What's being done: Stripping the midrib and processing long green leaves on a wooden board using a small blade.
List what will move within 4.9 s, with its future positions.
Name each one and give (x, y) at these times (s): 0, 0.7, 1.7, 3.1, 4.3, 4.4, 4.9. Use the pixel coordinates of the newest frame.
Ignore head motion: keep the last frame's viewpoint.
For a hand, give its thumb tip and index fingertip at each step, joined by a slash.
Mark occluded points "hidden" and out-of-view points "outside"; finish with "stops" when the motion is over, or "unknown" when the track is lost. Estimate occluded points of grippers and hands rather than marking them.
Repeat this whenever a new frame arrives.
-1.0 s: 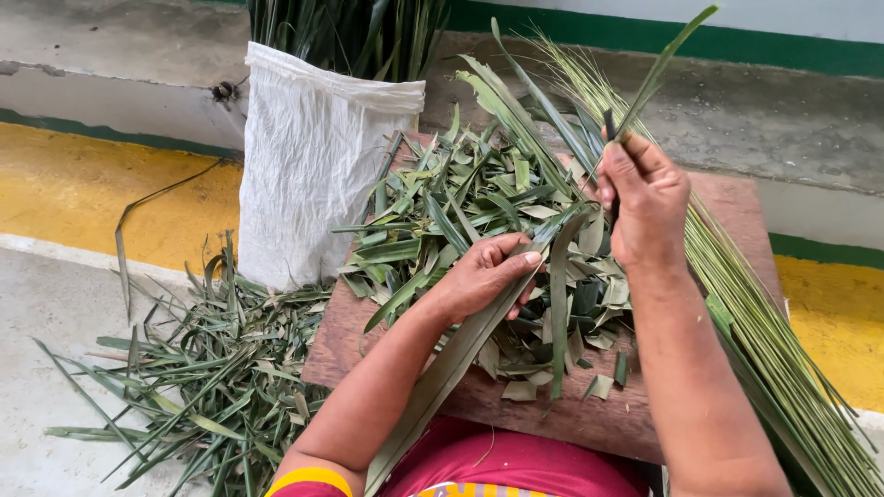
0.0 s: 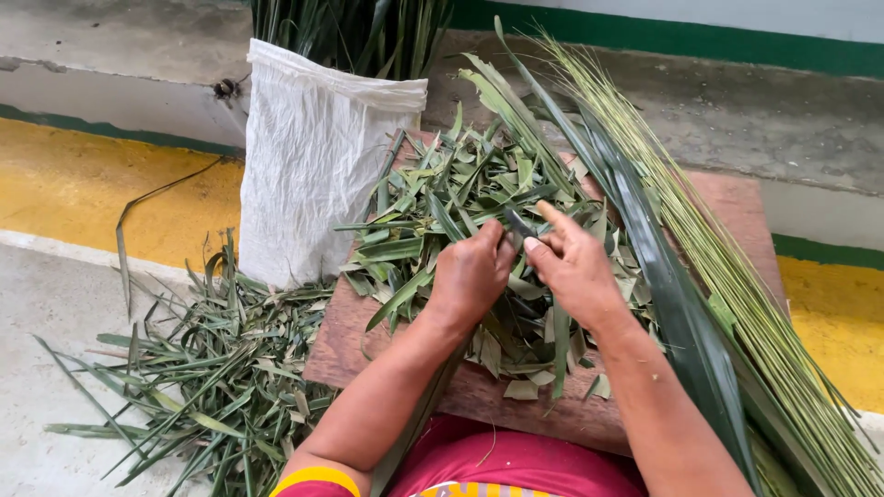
long green leaf: (442, 376) (434, 399) (435, 405) (432, 409) (450, 349) (449, 348) (454, 338)
small dark blade: (521, 225) (552, 209) (532, 228) (578, 200) hidden hidden (551, 244)
left hand: (512, 238)/(496, 245) (522, 255)/(515, 258) (527, 261)/(519, 260) (532, 264)/(524, 266) (517, 240)/(515, 240) (514, 236)/(511, 236) (526, 240)/(531, 240)
right hand: (530, 243)/(548, 200) (554, 228)/(550, 208) (539, 244)/(531, 228) (579, 220)/(575, 209) (579, 203)/(572, 198) (524, 255)/(531, 239) (552, 228)/(537, 215)

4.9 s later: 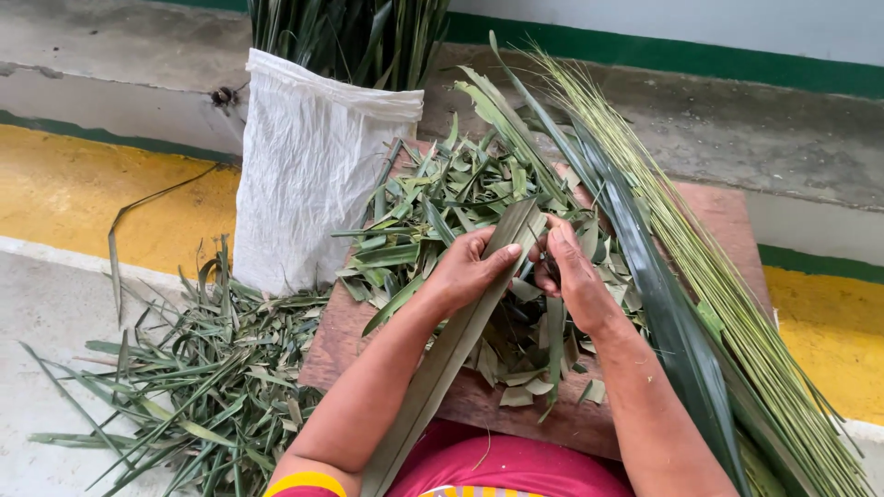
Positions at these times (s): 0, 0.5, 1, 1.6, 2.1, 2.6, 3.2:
right hand: (545, 239)/(530, 226) (544, 251)/(525, 236) (550, 236)/(556, 204) (541, 240)/(538, 236) (596, 218)/(574, 204) (538, 249)/(516, 232) (541, 242)/(561, 201)

